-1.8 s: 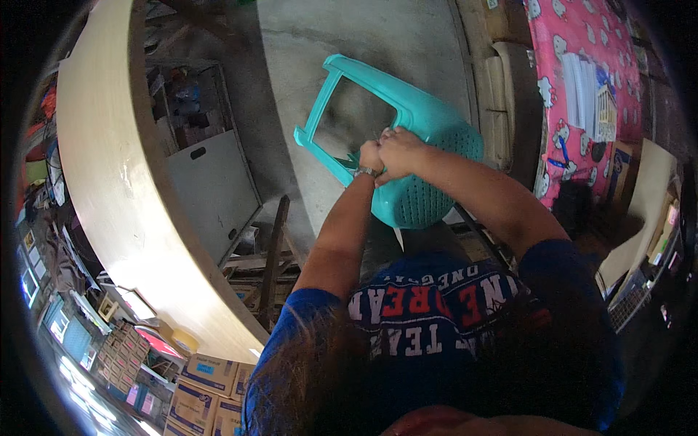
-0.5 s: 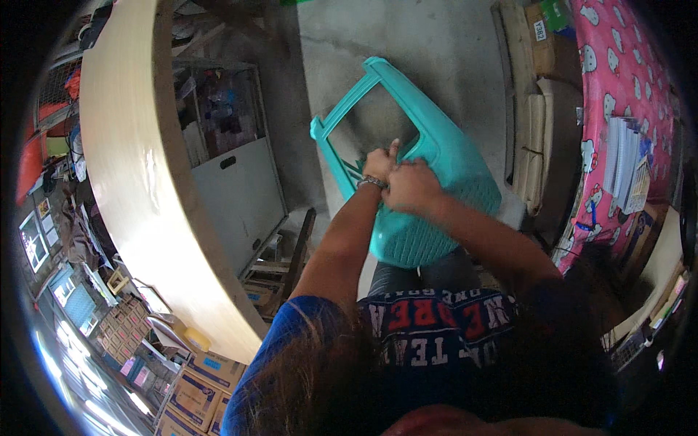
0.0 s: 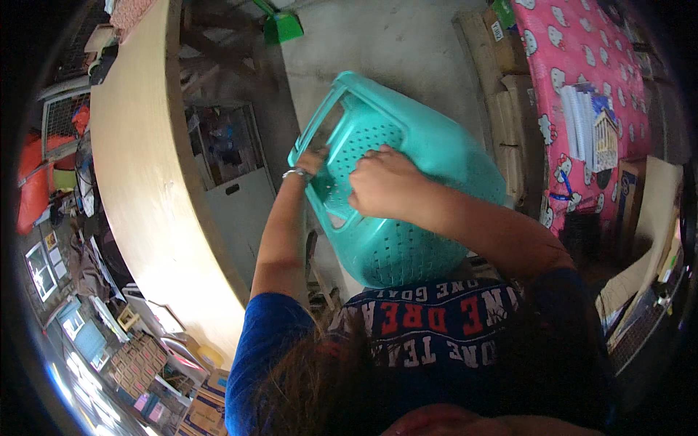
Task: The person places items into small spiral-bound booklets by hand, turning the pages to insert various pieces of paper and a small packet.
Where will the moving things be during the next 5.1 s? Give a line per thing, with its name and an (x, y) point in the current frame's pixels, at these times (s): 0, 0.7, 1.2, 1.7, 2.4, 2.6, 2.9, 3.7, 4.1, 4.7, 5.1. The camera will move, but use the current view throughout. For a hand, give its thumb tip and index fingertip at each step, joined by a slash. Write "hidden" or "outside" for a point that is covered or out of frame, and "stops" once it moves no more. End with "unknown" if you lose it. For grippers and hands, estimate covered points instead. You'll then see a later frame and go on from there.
teal plastic stool: (420, 185) (485, 293) (490, 148) (435, 117) (454, 97) (474, 85) hidden hidden hidden hidden hidden
teal plastic stool: (362, 147) (305, 119) (305, 119) (305, 119) hidden hidden hidden hidden hidden hidden hidden
stack of Parthenon booklets: (590, 129) (590, 129) (590, 129) (590, 129) (590, 129) (590, 129) (590, 129) (585, 123) (577, 122) (585, 128) (585, 128)
left hand: (327, 145)/(323, 149) (391, 382)/(378, 341) (419, 111)/(427, 117) (399, 104)/(380, 112) (471, 144)/(472, 127) (476, 128)/(471, 119) (481, 44)/(474, 47) (582, 73)/(569, 85) (571, 65)/(567, 65) unknown
right hand: (360, 199)/(370, 189) (628, 272)/(624, 229) (535, 190)/(526, 172) (465, 149)/(459, 138) (662, 145)/(660, 134) (650, 162)/(647, 155) (607, 161)/(609, 161) (575, 168)/(561, 152) (557, 163)/(553, 155) (558, 163)/(562, 163) (562, 171)/(562, 172)

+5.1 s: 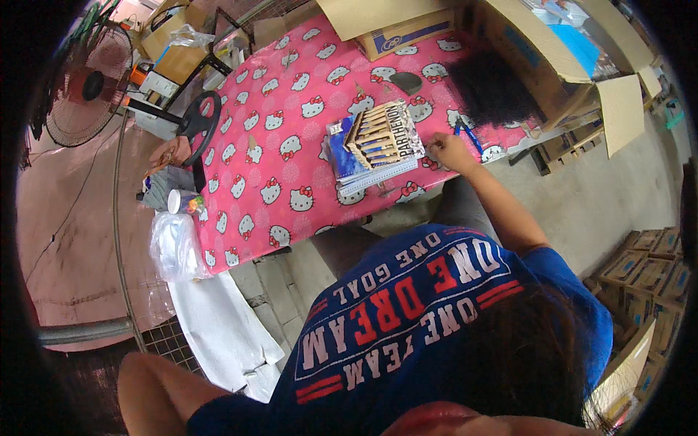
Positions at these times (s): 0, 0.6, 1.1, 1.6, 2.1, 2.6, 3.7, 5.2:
booklet with gray photo back cover: hidden (375, 133) (373, 132) (356, 141) (352, 139) (351, 139) (345, 145) (355, 146)
black spiral binding coil: hidden hidden hidden hidden (422, 112) (419, 119) (432, 134) (422, 150)
dark green rubber pad: (406, 82) (406, 82) (406, 82) (406, 82) (406, 82) (406, 82) (396, 77) (377, 131)
left hand: (325, 428)/(355, 402) (393, 168)/(391, 148) (367, 157)/(369, 144) (366, 137)/(357, 126) (374, 130)/(370, 122) (376, 132)/(371, 125) (363, 146)/(345, 137) (379, 157)/(360, 136)
right hand: (432, 146)/(431, 142) (429, 147)/(430, 139) (452, 101)/(453, 98) (425, 131)/(416, 107) (398, 121)/(386, 111) (397, 125)/(387, 117) (392, 86)/(390, 68) (398, 135)/(375, 128)

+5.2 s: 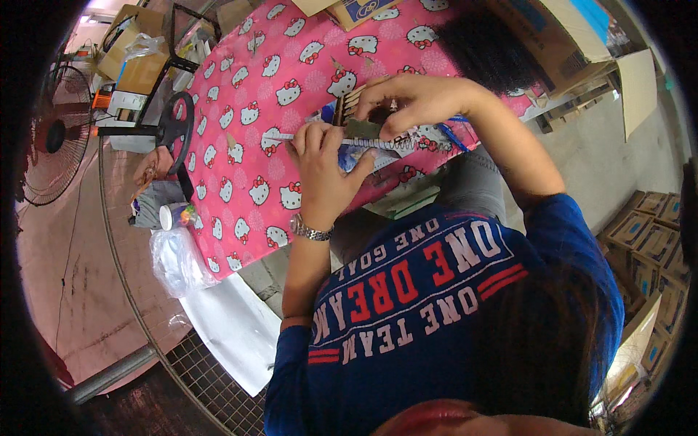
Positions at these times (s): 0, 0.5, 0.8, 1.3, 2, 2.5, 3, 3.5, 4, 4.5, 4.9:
booklet with gray photo back cover: (340, 147) (345, 145) (348, 146) (339, 146) (334, 152) (339, 150) (349, 148) (344, 108) (335, 107) stops
black spiral binding coil: (420, 146) (421, 148) (413, 143) (383, 137) (387, 131) (370, 127) (367, 127) (329, 89) (325, 92) (331, 92) (331, 95)
dark green rubber pad: (364, 129) (362, 130) (361, 131) (328, 126) (320, 128) (303, 116) (304, 126) (408, 84) stops
blue-handled pliers: (447, 133) (447, 133) (447, 133) (447, 133) (447, 133) (447, 133) (447, 133) (447, 133) (456, 120) (330, 158) (337, 160)
left hand: (370, 156)/(345, 135) (369, 156)/(336, 125) (371, 151)/(335, 125) (350, 144)/(316, 122) (350, 144)/(315, 126) (310, 147)/(291, 138) (320, 140)/(301, 133) (298, 132)/(292, 131) (301, 133)/(298, 129) (305, 149)/(301, 137) (305, 151)/(300, 133)
right hand: (389, 137)/(361, 127) (390, 141)/(356, 130) (386, 136)/(354, 129) (349, 128)/(335, 124) (345, 126)/(332, 118) (318, 111)/(300, 120) (317, 116)/(305, 127) (398, 85)/(403, 75) (456, 131)/(460, 110) (356, 182)/(330, 138) (360, 181)/(334, 144)

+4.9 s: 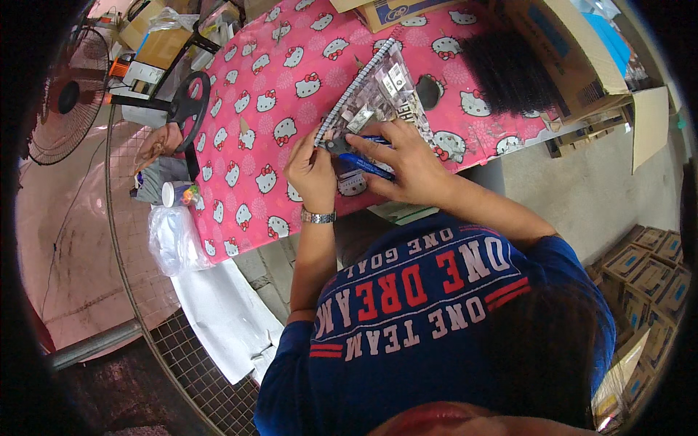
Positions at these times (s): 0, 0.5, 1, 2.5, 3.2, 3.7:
booklet with gray photo back cover: (369, 100) (335, 114) (292, 177) (299, 177) stops
booklet with gray photo back cover: hidden hidden (374, 128) (378, 122) (362, 113) (357, 120)
black spiral binding coil: hidden hidden hidden hidden (456, 98) (457, 113)
blue-handled pliers: (358, 154) (391, 140) (462, 137) stops
left hand: (322, 142)/(320, 124) (281, 155)/(279, 150) (274, 199)/(261, 197) (397, 155)/(401, 142) (387, 104)/(383, 91) (401, 118)/(386, 106)
right hand: (374, 178)/(354, 138) (400, 147)/(377, 132) (476, 99)/(479, 95) (489, 42)/(486, 36) (434, 101)/(425, 87) (424, 108)/(411, 103)

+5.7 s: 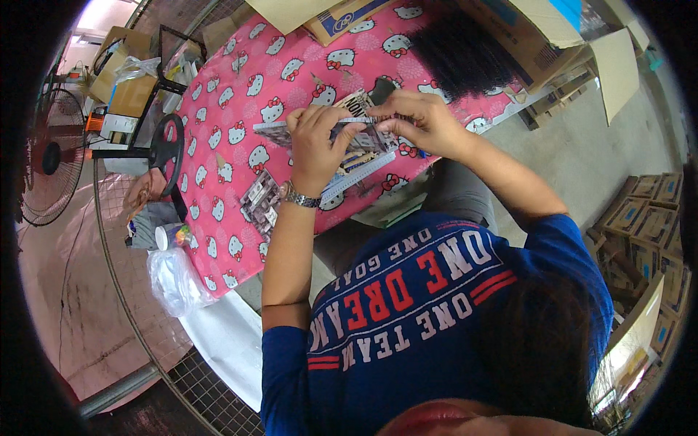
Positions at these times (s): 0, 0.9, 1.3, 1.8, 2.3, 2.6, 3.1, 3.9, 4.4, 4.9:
booklet with gray photo back cover: (325, 134) (327, 139) (324, 143) (323, 153) (322, 150) (326, 153) (328, 152) (330, 150) (330, 157) (332, 150)
black spiral binding coil: (425, 122) (424, 132) (440, 141) (416, 149) (411, 150) (406, 149) (397, 145) (374, 138) (360, 145) (346, 134)
dark green rubber pad: (382, 89) (382, 89) (382, 96) (375, 114) (350, 127) (349, 129) (344, 128) (315, 127) (301, 127) (288, 126)
left hand: (360, 127)/(348, 117) (353, 132)/(334, 116) (357, 143)/(330, 133) (359, 155)/(330, 143) (356, 156)/(330, 135) (355, 156)/(326, 135) (354, 155)/(323, 129) (336, 152)/(306, 136) (324, 154)/(296, 143) (290, 153)/(277, 142)
right hand: (385, 133)/(380, 121) (372, 121)/(365, 106) (386, 111)/(382, 91) (378, 133)/(355, 130) (370, 141)/(349, 134) (364, 142)/(345, 132) (356, 134)/(334, 130) (332, 132)/(318, 127) (317, 138)/(305, 131) (296, 136)/(284, 135)

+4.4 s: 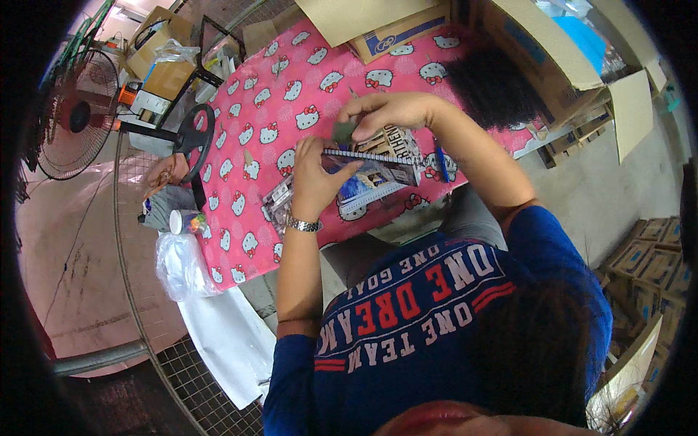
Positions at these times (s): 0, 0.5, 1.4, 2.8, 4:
booklet with gray photo back cover: (363, 166) (365, 160) (355, 125) (363, 121) (292, 203)
black spiral binding coil: (393, 159) (380, 146) (338, 112) (344, 111) hidden
dark green rubber pad: (345, 132) (331, 129) (426, 107) stops
blue-handled pliers: (441, 159) (441, 159) (441, 159) (348, 168) (451, 157)
left hand: (357, 162)/(333, 147) (324, 156)/(313, 144) (323, 147)/(318, 144) (323, 163)/(319, 149) (296, 211)/(277, 205)
right hand: (356, 145)/(344, 138) (336, 140)/(324, 138) (425, 125)/(433, 100) (361, 184)/(341, 155) (482, 84)/(487, 72)

